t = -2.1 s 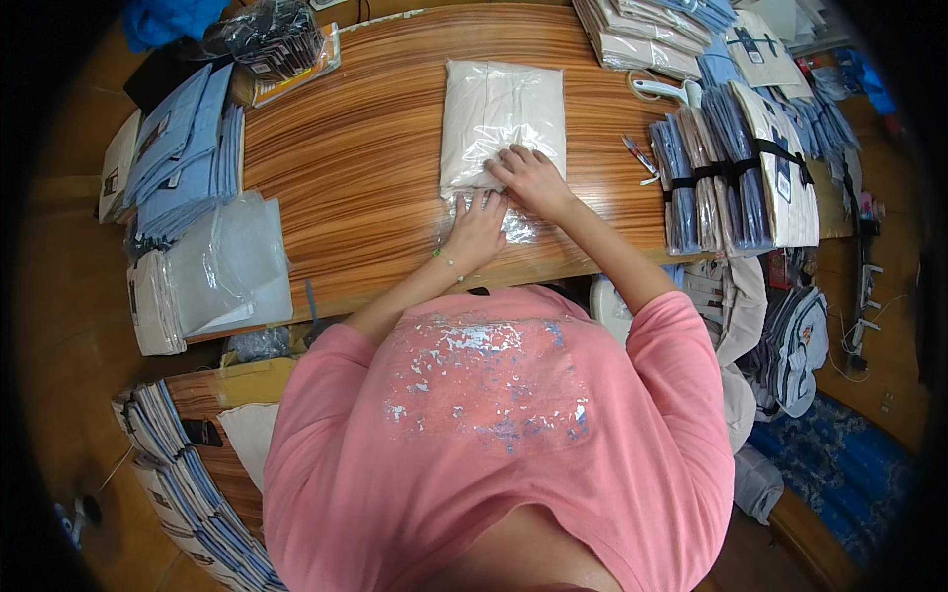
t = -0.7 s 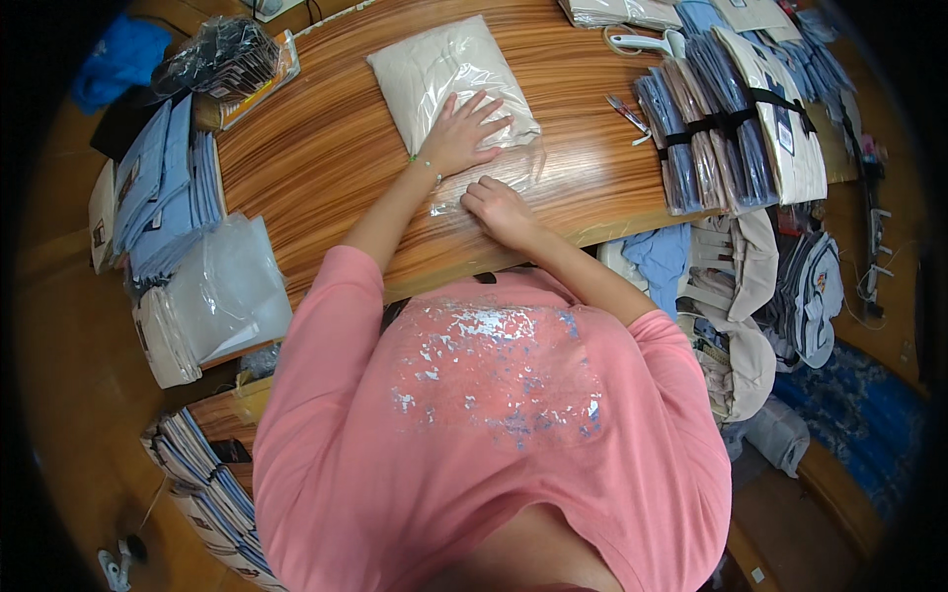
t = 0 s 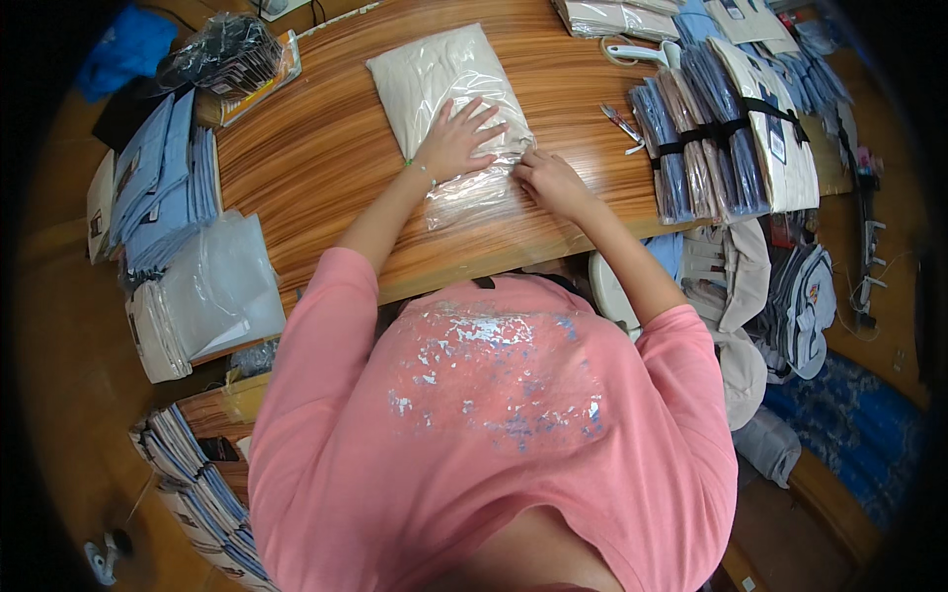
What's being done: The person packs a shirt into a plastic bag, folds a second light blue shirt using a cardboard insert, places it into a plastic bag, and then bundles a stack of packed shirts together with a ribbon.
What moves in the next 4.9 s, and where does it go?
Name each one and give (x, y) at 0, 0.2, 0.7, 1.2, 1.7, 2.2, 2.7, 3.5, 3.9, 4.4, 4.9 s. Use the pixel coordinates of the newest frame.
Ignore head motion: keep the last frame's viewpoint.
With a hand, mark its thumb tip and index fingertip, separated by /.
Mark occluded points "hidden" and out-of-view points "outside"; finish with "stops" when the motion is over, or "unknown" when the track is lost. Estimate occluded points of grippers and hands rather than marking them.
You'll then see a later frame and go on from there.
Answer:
cream shirt in clear plastic bag: (449, 104) (449, 104) (447, 99) (448, 98) (456, 106) (448, 107) (447, 103) (446, 100) (445, 100) (441, 101) (443, 56)
left hand: (492, 158)/(507, 125) (491, 157)/(506, 125) (490, 158)/(505, 126) (491, 158)/(504, 125) (452, 185)/(457, 172) (429, 208)/(427, 193) (397, 156)/(405, 163) (398, 137)/(392, 141) (403, 142)/(398, 125) (406, 170)/(380, 142) (376, 73)/(361, 71)
right hand: (525, 185)/(521, 179) (531, 184)/(526, 178) (531, 183)/(526, 178) (549, 220)/(545, 211) (554, 159)/(540, 145) (545, 164)/(535, 157) (520, 109)/(518, 113) (511, 102)/(515, 105) (509, 109)/(505, 98) (528, 143)/(528, 104) (523, 39)/(526, 31)

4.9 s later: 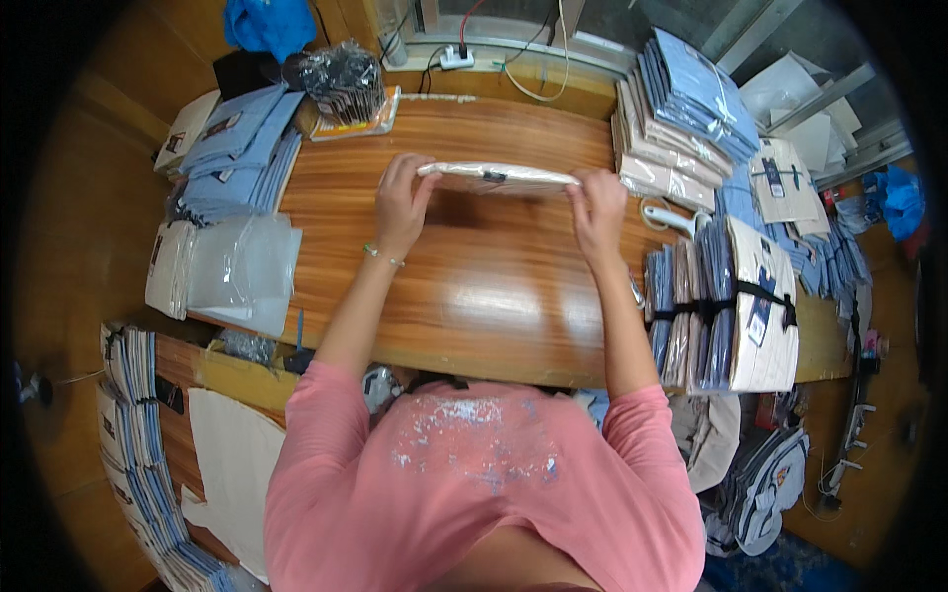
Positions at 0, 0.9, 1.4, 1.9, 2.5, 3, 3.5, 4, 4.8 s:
cream shirt in clear plastic bag: (498, 178) (500, 227) (498, 226) (496, 238) (500, 304) (498, 306) (495, 320) (495, 320) (530, 315)
bundle of cream shirts tied with black ribbon: (763, 302) (763, 302) (763, 302) (763, 302) (763, 302) (763, 302) (763, 302) (577, 254) (404, 252)
left hand: (440, 172)/(429, 163) (500, 180)/(500, 170) (500, 182)/(500, 173) (497, 184)/(497, 174) (482, 274)/(488, 251) (479, 275)/(484, 250) (505, 257)/(498, 222) (553, 246)/(563, 235) (419, 265)/(416, 249)
right hand: (566, 185)/(571, 178) (508, 186)/(509, 170) (505, 189)/(506, 174) (501, 188)/(503, 176) (490, 278)/(498, 246) (483, 279)/(493, 251) (722, 328)/(769, 303) (564, 360)/(562, 344) (575, 311)/(572, 299)

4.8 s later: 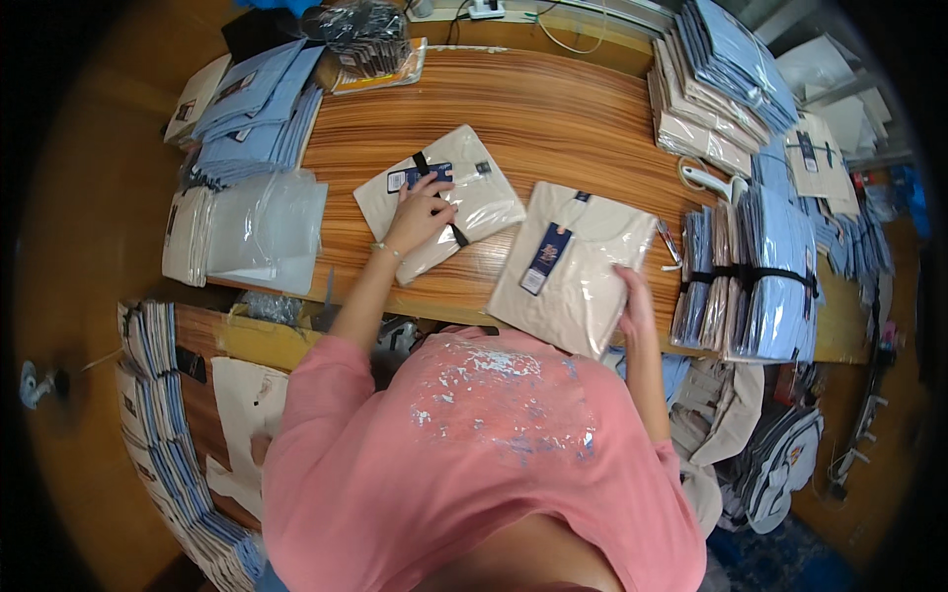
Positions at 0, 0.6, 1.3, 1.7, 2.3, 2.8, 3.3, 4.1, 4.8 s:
cream shirt in clear plastic bag: (572, 268) (498, 226) (463, 223) (449, 225) (441, 241) (443, 232) (451, 241) (589, 220) (803, 309)
bundle of cream shirts tied with black ribbon: (440, 201) (405, 237) (394, 242) (382, 243) (435, 246) (439, 236) (451, 244) (581, 221) (794, 303)
left hand: (455, 215)/(451, 199) (436, 244)/(426, 238) (400, 271)/(399, 282) (388, 265)/(385, 258) (379, 242)/(373, 242) (388, 233)/(364, 230) (397, 218)/(382, 216) (475, 168)/(520, 177) (788, 251)/(790, 219)
right hand: (616, 266)/(611, 254) (535, 236)/(521, 230) (444, 275)/(416, 257) (444, 276)/(421, 255) (493, 223)/(506, 203) (427, 291)/(424, 287) (438, 221)/(437, 204) (739, 391)/(724, 278) (826, 354)/(832, 321)

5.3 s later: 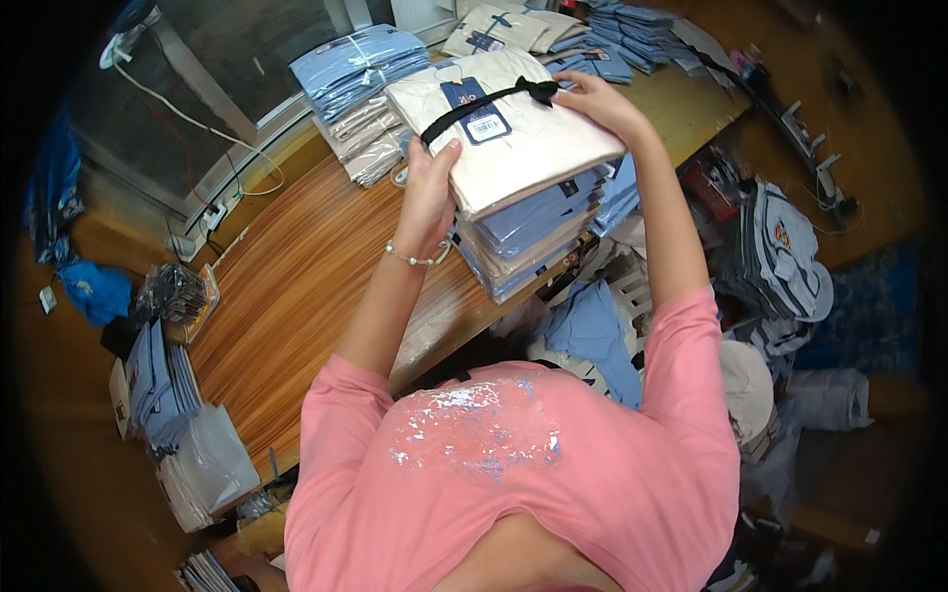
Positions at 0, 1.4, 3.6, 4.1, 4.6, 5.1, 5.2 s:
bundle of cream shirts tied with black ribbon: (504, 133) (489, 146) stops
loose light blue shirt with hang tag: (592, 337) (574, 347) (320, 290) (331, 320) (363, 365) (364, 358) (359, 356)
left hand: (464, 147)/(446, 125) (568, 390)/(571, 371) (341, 373)/(337, 370) (316, 374)/(291, 364) (305, 349)/(295, 343) (279, 365)/(266, 362) (270, 367)/(261, 364)
right hand: (552, 100)/(551, 83) (595, 360)/(592, 364) (185, 295)/(166, 264) (369, 314)/(358, 307) (359, 297)/(352, 282) (368, 264)/(371, 259) (363, 255)/(367, 249)

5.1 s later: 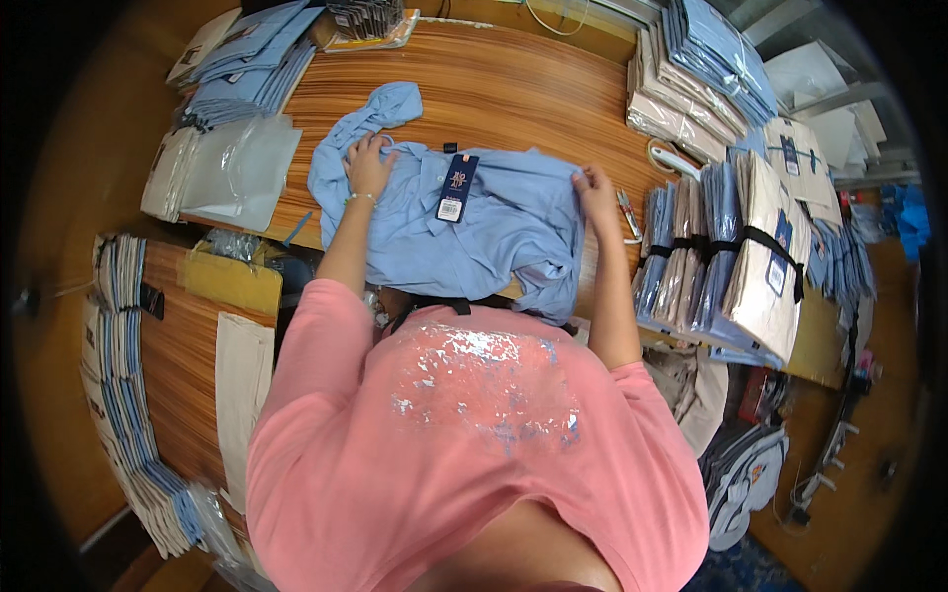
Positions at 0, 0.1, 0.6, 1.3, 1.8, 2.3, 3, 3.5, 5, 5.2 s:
loose light blue shirt with hang tag: (459, 219) (455, 214) (438, 215) (440, 212) (432, 212) (441, 195) (442, 218) (424, 130) (456, 154) (456, 154)
left hand: (393, 152)/(384, 138) (386, 145)/(380, 135) (466, 200)/(459, 181) (436, 172)/(426, 175) (422, 157)/(409, 149) (434, 109)/(432, 104) (473, 151)/(482, 146) (318, 54)/(309, 35) (452, 212)/(452, 203) (451, 212)/(452, 202)
right hand: (571, 175)/(575, 174) (580, 168)/(585, 167) (474, 200)/(476, 204) (504, 173)/(501, 171) (496, 165)/(502, 164) (518, 98)/(524, 88) (497, 158)/(521, 139) (620, 81)/(646, 59) (510, 219)/(516, 213) (510, 221)/(514, 215)

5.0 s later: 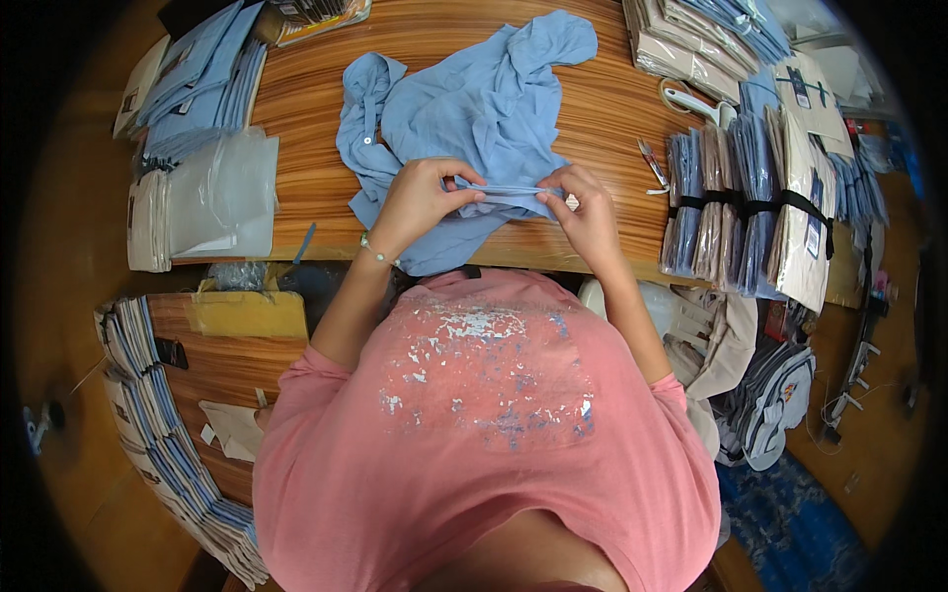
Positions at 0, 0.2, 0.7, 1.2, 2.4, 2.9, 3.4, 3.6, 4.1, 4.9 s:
loose light blue shirt with hang tag: (468, 133) (468, 133) (462, 149) (413, 93) (420, 112) (517, 51) (508, 52) (448, 84) (450, 126) (438, 129)
left hand: (478, 198)/(474, 187) (476, 198)/(474, 186) (376, 170)/(376, 145) (230, 168)/(221, 154) (198, 120)/(194, 114) unknown
right hand: (542, 195)/(546, 188) (541, 196)/(544, 189) (482, 124)/(473, 110) (643, 112)/(648, 103) (698, 95)/(696, 94) (837, 61)/(832, 62) (428, 231)/(398, 192) (468, 139)/(455, 112) (585, 204)/(607, 174) (526, 57)/(527, 42)

